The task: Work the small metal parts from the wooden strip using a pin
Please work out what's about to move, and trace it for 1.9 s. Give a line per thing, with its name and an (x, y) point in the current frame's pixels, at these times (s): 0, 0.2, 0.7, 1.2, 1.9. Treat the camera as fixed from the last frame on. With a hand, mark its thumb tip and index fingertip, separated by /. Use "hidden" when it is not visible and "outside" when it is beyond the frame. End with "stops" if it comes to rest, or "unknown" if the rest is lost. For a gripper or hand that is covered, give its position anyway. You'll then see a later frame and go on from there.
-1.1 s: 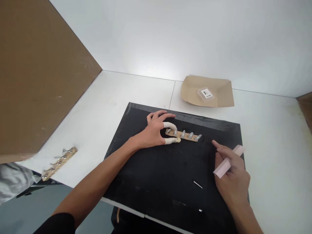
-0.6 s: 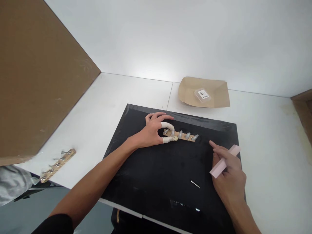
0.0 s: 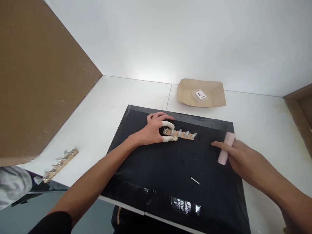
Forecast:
pink nail buffer file: (226, 148) (224, 148) (223, 149) (224, 150) (270, 197)
small metal holder with grey nail tip: (173, 131) (173, 131) (173, 132) (173, 133) (171, 173)
left hand: (174, 140)/(172, 133) (173, 140)/(172, 133) (171, 135)/(171, 135) (167, 135)/(168, 140) (173, 167)/(175, 166)
right hand: (231, 153)/(213, 143) (230, 152)/(212, 144) (230, 154)/(211, 145) (232, 155)/(218, 155) (245, 183)/(226, 169)

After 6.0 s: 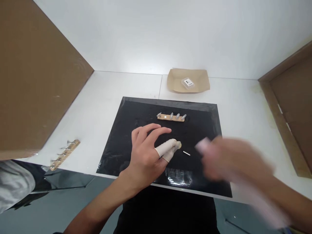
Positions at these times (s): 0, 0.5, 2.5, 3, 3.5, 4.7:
pink nail buffer file: (241, 182) hidden (205, 175) (210, 165) (216, 156) (199, 159)
small metal holder with grey nail tip: (175, 144) (166, 129) (182, 132) (173, 135) (176, 132) (166, 118)
left hand: (174, 141)/(174, 141) (163, 129)/(165, 130) (178, 131)/(180, 133) (173, 136)/(176, 138) (171, 131)/(174, 132) (164, 118)/(165, 114)

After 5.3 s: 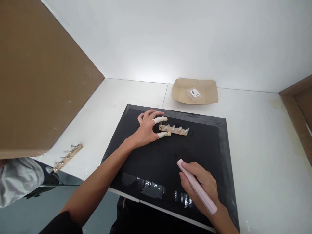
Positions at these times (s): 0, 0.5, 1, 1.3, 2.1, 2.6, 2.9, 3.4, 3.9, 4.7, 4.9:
left hand: (168, 134)/(167, 122) (153, 120)/(160, 118) (151, 125)/(161, 122) (153, 124)/(158, 125) (153, 127)/(156, 127) (157, 126)/(158, 127) (160, 120)/(159, 123) (162, 123)/(158, 128) (161, 127)/(154, 125) (160, 128)/(161, 124) (158, 127)/(159, 123)

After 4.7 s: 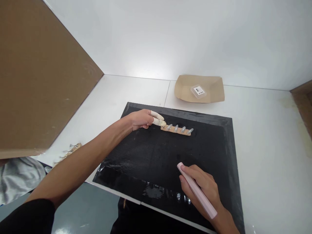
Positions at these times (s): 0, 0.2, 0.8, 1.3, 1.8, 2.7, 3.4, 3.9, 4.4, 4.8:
left hand: (162, 127)/(164, 123) (160, 127)/(161, 123) (162, 127)/(162, 124) (161, 126)/(165, 124) (161, 120)/(162, 125) (162, 136)/(161, 122) (164, 138)/(163, 122) (156, 133)/(157, 126) (153, 129)/(156, 129) (161, 131)/(157, 133)

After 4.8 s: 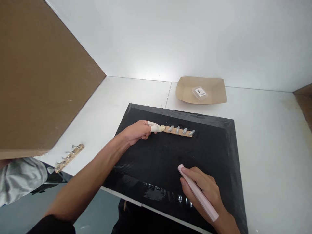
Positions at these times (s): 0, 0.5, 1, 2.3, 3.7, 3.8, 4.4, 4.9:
left hand: (163, 133)/(159, 134) (158, 131)/(157, 131) (158, 130)/(158, 131) (163, 131)/(161, 131) (160, 123)/(162, 127) (161, 119)/(160, 126) (160, 141)/(166, 126) (161, 144)/(167, 128)

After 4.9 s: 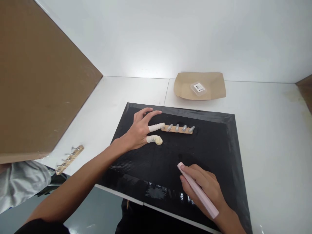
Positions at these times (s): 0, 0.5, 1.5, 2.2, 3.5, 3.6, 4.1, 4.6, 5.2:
left hand: (160, 142)/(166, 126) (162, 131)/(163, 124) (155, 127)/(158, 128) (155, 127)/(152, 127) (157, 129)/(157, 129) (157, 129)/(157, 129) (156, 130)/(157, 129) (156, 129)/(158, 128) (162, 127)/(160, 130)

